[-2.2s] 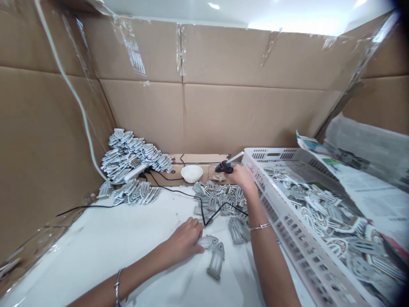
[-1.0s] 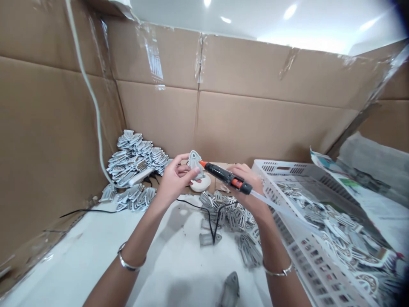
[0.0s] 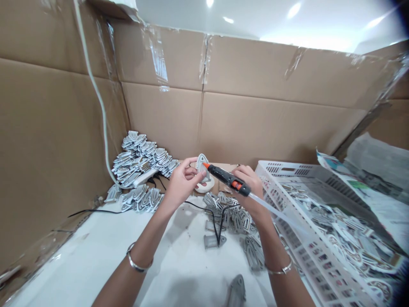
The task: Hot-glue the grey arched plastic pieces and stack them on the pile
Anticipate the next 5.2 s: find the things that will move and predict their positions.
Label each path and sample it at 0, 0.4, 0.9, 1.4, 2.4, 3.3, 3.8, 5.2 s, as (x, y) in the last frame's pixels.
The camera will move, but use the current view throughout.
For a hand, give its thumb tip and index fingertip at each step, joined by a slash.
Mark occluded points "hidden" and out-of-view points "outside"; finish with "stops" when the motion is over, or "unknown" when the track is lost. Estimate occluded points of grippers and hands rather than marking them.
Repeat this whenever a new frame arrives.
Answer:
black and orange hot glue gun: (226, 178) (236, 181) (239, 180) (239, 168) (233, 177) (238, 179) (240, 183) (237, 171)
grey arched plastic piece: (203, 167) (203, 168) (207, 171) (209, 181) (207, 179) (203, 179) (138, 188) hidden
grey arched plastic piece: (236, 293) (236, 293) (236, 293) (236, 293) (236, 293) (236, 293) (236, 293) (212, 205)
left hand: (209, 172)/(203, 161) (208, 173)/(200, 166) (210, 178)/(202, 175) (211, 176)/(206, 178) (209, 173)/(204, 174) (205, 175)/(201, 175) (144, 185)/(138, 180) (217, 209)/(207, 207)
right hand: (232, 180)/(232, 186) (237, 186)/(241, 186) (241, 184)/(243, 185) (235, 171)/(239, 177) (232, 182)/(234, 185) (239, 185)/(240, 184) (244, 190)/(247, 189) (237, 176)/(236, 177)

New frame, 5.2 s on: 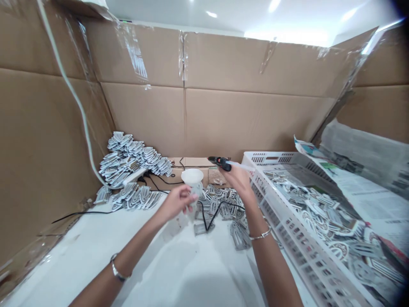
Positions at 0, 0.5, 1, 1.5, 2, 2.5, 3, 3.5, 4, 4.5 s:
black and orange hot glue gun: (220, 163) (204, 170) (204, 171) (204, 171) (207, 168) (205, 169) (194, 176) (252, 150) (232, 154) (226, 156)
grey arched plastic piece: (194, 194) (178, 166) (178, 166) (178, 165) (176, 165) (176, 164) (181, 165) (177, 161) stops
left hand: (200, 198)/(192, 197) (187, 170)/(182, 165) (187, 169)/(183, 164) (187, 168)/(182, 163) (185, 167)/(180, 163) (185, 168)/(180, 163) (187, 173)/(181, 165) (184, 166)/(178, 162) (185, 164)/(177, 160) (184, 165)/(180, 164)
right hand: (220, 167)/(220, 169) (207, 175)/(208, 176) (211, 177)/(209, 178) (209, 176)/(209, 178) (212, 172)/(212, 175) (210, 173)/(209, 175) (199, 179)/(198, 181) (237, 150)/(239, 159) (221, 157)/(225, 161) (216, 159)/(220, 162)

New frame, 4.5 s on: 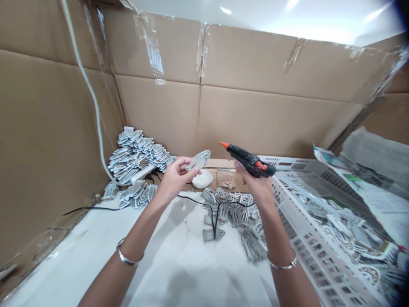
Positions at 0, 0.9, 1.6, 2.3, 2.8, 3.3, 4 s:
black and orange hot glue gun: (247, 160) (230, 174) (229, 175) (239, 181) (237, 179) (239, 176) (239, 182)
grey arched plastic piece: (199, 161) (200, 169) (200, 170) (182, 167) (142, 183) hidden hidden
grey arched plastic piece: (213, 235) (213, 235) (213, 235) (213, 235) (213, 235) (213, 235) (197, 231)
left hand: (202, 168)/(196, 166) (202, 168)/(198, 170) (202, 168)/(197, 171) (185, 165)/(177, 162) (146, 181)/(140, 178) (188, 211)/(185, 208) (194, 236)/(187, 235)
right hand: (236, 164)/(239, 167) (226, 177)/(233, 182) (231, 176)/(231, 183) (241, 187)/(246, 186) (239, 185)/(241, 182) (240, 183)/(240, 180) (240, 189)/(244, 186)

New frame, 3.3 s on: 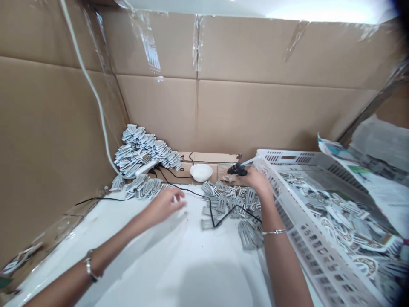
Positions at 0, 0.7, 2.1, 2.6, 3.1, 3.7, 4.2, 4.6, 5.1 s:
black and orange hot glue gun: (237, 170) (238, 175) (221, 164) (234, 161) (237, 175) (231, 161) (223, 164) stops
grey arched plastic piece: (210, 224) (194, 220) (195, 157) (195, 157) (196, 157) (194, 162) stops
left hand: (184, 201)/(183, 199) (191, 224)/(184, 223) (201, 161)/(198, 150) (200, 162)/(196, 152) (200, 163)/(193, 162) (197, 160)/(197, 162) (200, 161)/(200, 162) stops
right hand: (238, 176)/(239, 173) (239, 183)/(243, 179) (222, 166)/(225, 171) (232, 163)/(237, 166) (240, 180)/(243, 180) (223, 164)/(228, 163) (221, 168)/(223, 170) stops

